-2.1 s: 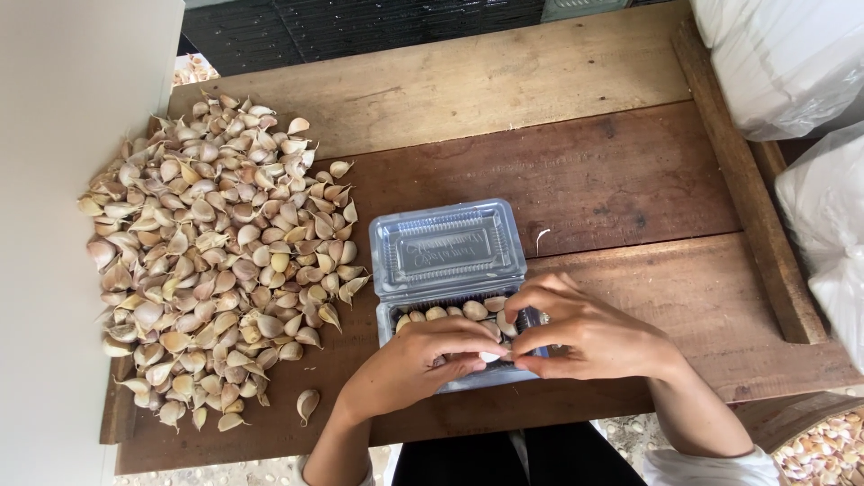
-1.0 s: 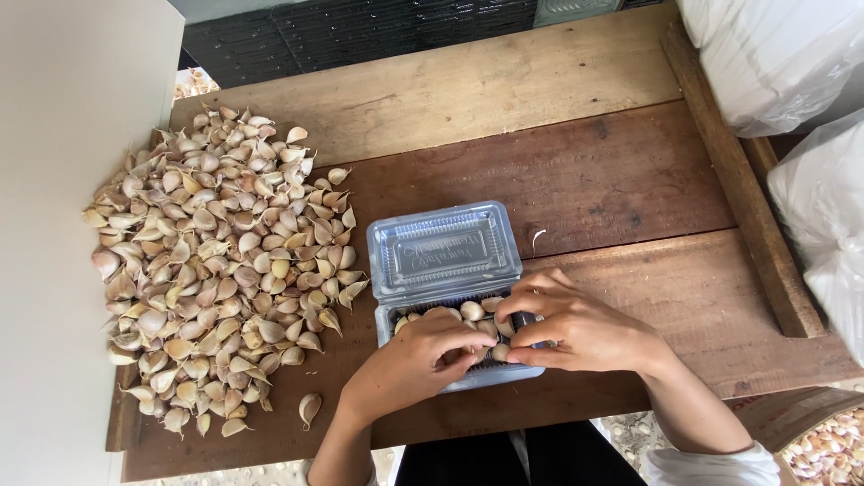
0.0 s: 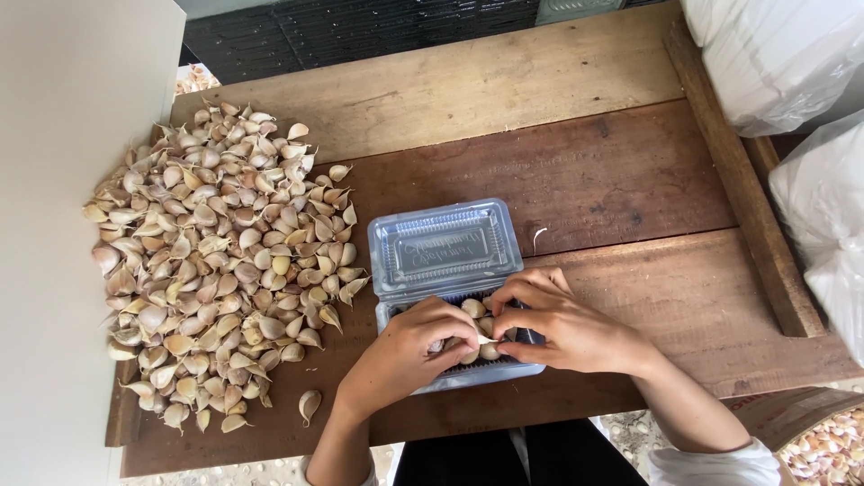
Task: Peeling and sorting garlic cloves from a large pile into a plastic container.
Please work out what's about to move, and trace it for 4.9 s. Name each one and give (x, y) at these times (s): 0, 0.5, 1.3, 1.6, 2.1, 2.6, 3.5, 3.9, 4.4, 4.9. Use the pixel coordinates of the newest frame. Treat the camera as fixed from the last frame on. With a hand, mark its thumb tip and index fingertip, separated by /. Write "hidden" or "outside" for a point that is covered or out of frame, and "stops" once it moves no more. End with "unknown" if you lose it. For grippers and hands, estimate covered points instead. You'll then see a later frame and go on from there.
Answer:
left hand: (478, 348)/(475, 355) (490, 354)/(493, 358) (485, 346)/(495, 343) (480, 343)/(493, 336) (487, 346)/(493, 343) (484, 342)/(496, 326) (469, 354)/(500, 356) (438, 358)/(451, 333) (438, 343)/(437, 341) (439, 332)/(439, 338)
right hand: (501, 355)/(503, 345) (501, 357)/(486, 332) (507, 351)/(501, 336) (508, 349)/(497, 337) (509, 341)/(506, 332) (511, 347)/(504, 328) (505, 344)/(497, 333) (503, 341)/(496, 328) (499, 341)/(492, 334) (499, 340)/(492, 326)

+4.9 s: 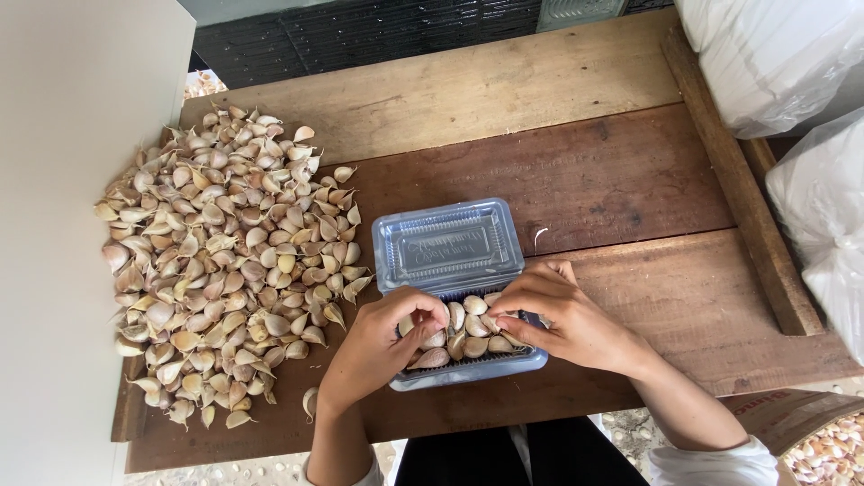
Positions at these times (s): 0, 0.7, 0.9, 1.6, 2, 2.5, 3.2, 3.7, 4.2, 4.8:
yellowish garlic clove: hidden hidden hidden hidden hidden hidden hidden (305, 256) (399, 269) (445, 305)
left hand: (441, 321)/(441, 328) (465, 311)/(473, 308) (461, 305)/(469, 302) (410, 302)/(438, 286) (406, 344)/(447, 312) (329, 259)/(337, 239) (333, 270)/(316, 249) (329, 254)/(315, 238) (396, 286)/(398, 246) (441, 326)/(445, 288)
right hand: (499, 331)/(492, 317) (499, 280)/(494, 271) (496, 268)/(493, 268) (559, 284)/(552, 286) (552, 314)/(560, 317) (496, 282)/(504, 282) (345, 249)/(320, 254) (329, 246)/(321, 246) (434, 250)/(407, 245) (460, 321)/(450, 292)

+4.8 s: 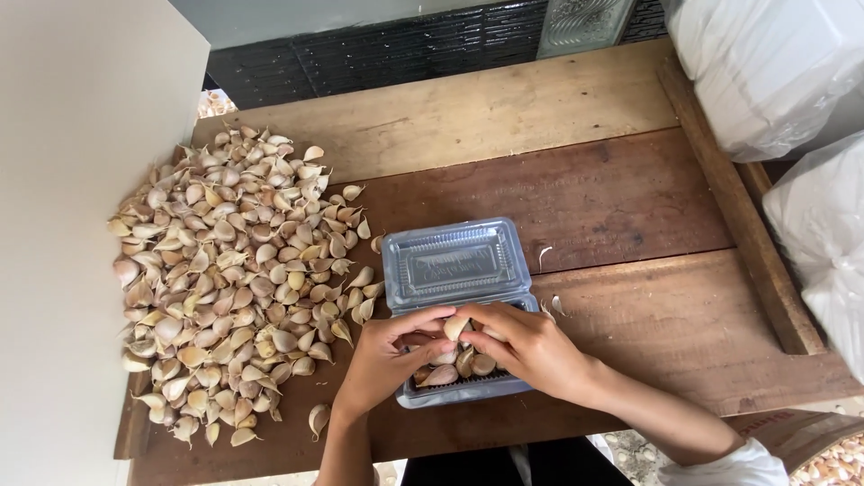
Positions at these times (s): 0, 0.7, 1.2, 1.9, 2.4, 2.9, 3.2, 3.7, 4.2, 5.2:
yellowish garlic clove: (455, 327) (458, 336) (458, 354) (457, 361) (451, 353) (448, 350) (449, 352) (454, 355) stops
white garlic clove: hidden hidden hidden hidden hidden (573, 310) (584, 294) hidden hidden hidden
left hand: (451, 348)/(455, 310) (449, 346)/(459, 324) (450, 360)/(461, 340) (450, 367)/(461, 345) (462, 369)/(466, 344) (453, 369)/(452, 341) (456, 370)/(456, 344) (463, 377)/(466, 347) (464, 377)/(463, 349) (464, 380)/(462, 354)
right hand: (470, 343)/(460, 314) (469, 357)/(468, 344) (469, 371)/(462, 341) (478, 364)/(473, 349) (474, 352)/(481, 359) (540, 306)/(536, 300) (552, 293)/(549, 271) (482, 359)/(465, 341) (476, 361)/(466, 338) (478, 356)/(476, 354)

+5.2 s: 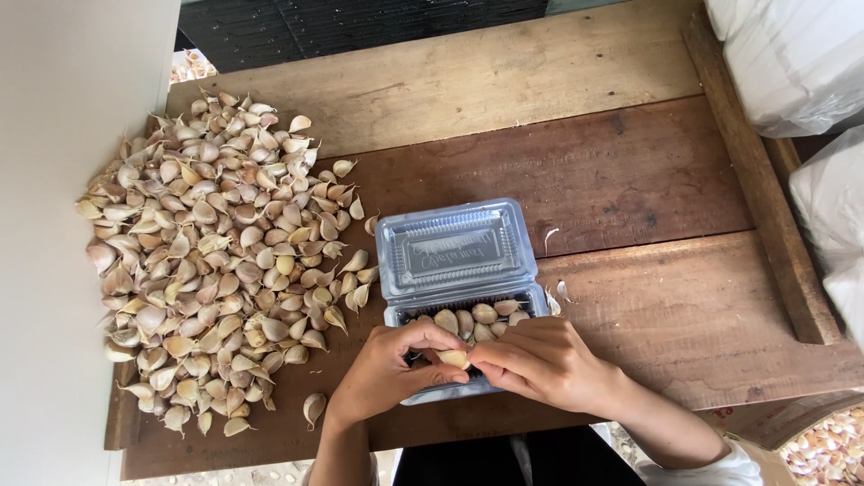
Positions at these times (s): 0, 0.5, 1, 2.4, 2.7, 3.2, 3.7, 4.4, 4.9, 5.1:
yellowish garlic clove: (455, 358) (456, 358) (456, 358) (456, 358) (454, 356) (446, 345) (431, 331) stops
white garlic clove: hidden hidden hidden hidden hidden hidden hidden (609, 282) (550, 307) (528, 310)
left hand: (464, 381)/(462, 352) (465, 381)/(465, 350) (466, 379)/(464, 351) (463, 374)/(465, 350) (465, 376)/(462, 350) (450, 356)/(457, 331) (427, 329)/(438, 320) (434, 336)/(440, 321) (436, 335)/(444, 324) (446, 339)/(451, 328)
right hand: (479, 356)/(477, 354) (480, 353)/(483, 353) (481, 351)/(485, 358) (479, 363)/(483, 358) (480, 364)/(482, 366) (482, 363)/(491, 369) (530, 330)/(528, 341) (581, 293)/(573, 238) (555, 323)/(524, 267) (530, 332)/(500, 290)

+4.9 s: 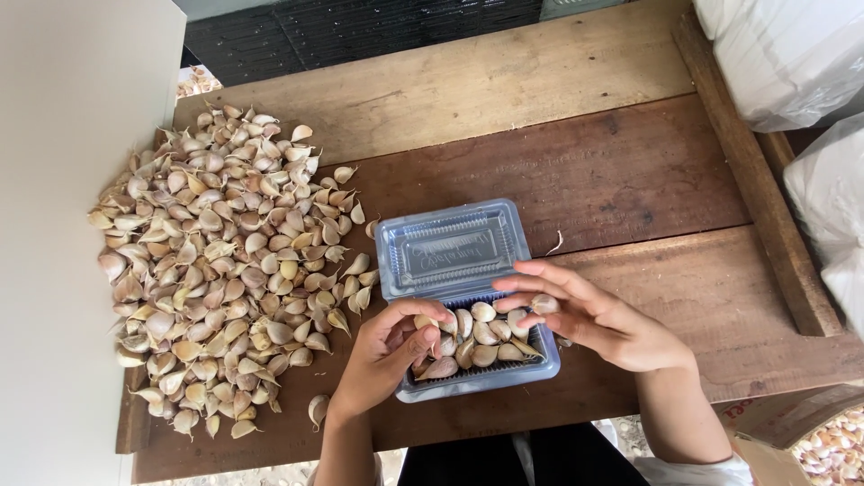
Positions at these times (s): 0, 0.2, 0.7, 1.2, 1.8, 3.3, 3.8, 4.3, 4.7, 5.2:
yellowish garlic clove: (425, 324) (429, 327) (442, 341) (434, 343) (432, 346) (433, 352) (430, 352) (424, 348) (424, 346) (430, 349)
white garlic clove: (544, 304) (523, 307) (488, 339) (455, 338) (458, 340) (466, 346) (465, 343) (459, 334) (459, 331) (456, 342)
left hand: (435, 333)/(443, 323) (444, 337)/(450, 327) (466, 357)/(469, 330) (468, 356)/(452, 360) (466, 359)/(463, 333) (470, 373)/(464, 341) (468, 364)/(467, 336) (460, 353)/(461, 324) (460, 352)/(461, 315) (464, 354)/(469, 348)
right hand: (550, 319)/(518, 265) (526, 329)/(495, 288) (479, 364)/(459, 324) (484, 353)/(460, 328) (475, 358)/(463, 315) (478, 352)/(481, 336) (484, 345)/(491, 349) (497, 344)/(502, 348) (570, 258)/(567, 257) (479, 364)/(460, 342)

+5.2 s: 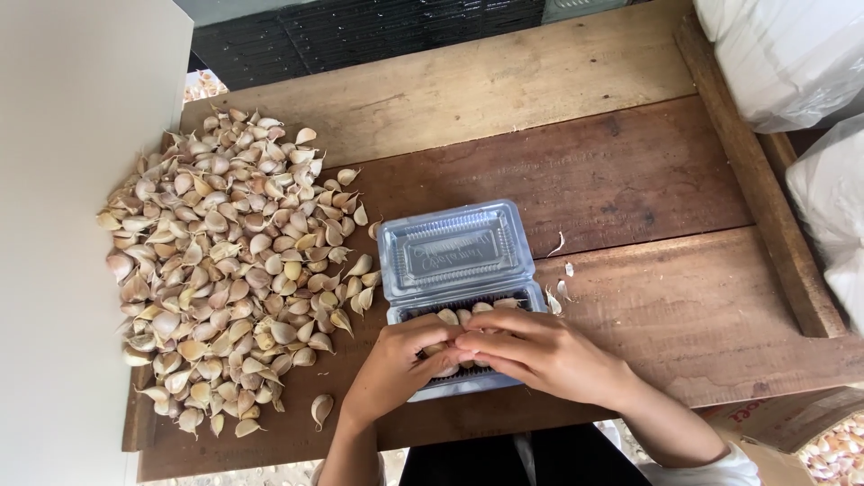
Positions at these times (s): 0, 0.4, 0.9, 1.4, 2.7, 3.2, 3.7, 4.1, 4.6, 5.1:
yellowish garlic clove: (432, 347) (414, 314) (425, 305) (426, 333) (412, 332) (423, 342) stops
white garlic clove: (458, 340) (498, 322) (498, 324) (491, 329) (437, 336) (440, 335) (441, 335) (441, 342) stops
left hand: (465, 352)/(471, 346) (418, 308)/(436, 289) (426, 318)/(426, 290) (420, 344)/(424, 331) (409, 343)/(400, 338) (420, 355)/(416, 352) (411, 362)/(429, 358) (404, 357)/(420, 362) (410, 362)/(427, 362) (409, 363)/(426, 361)
right hand: (480, 362)/(461, 340) (495, 340)/(494, 323) (491, 339)/(496, 325) (484, 343)/(490, 332) (462, 352)/(437, 342) (457, 354)/(438, 348) (456, 362)/(434, 348) (467, 348)/(442, 338) (459, 354)/(446, 343) (456, 356)/(444, 343)

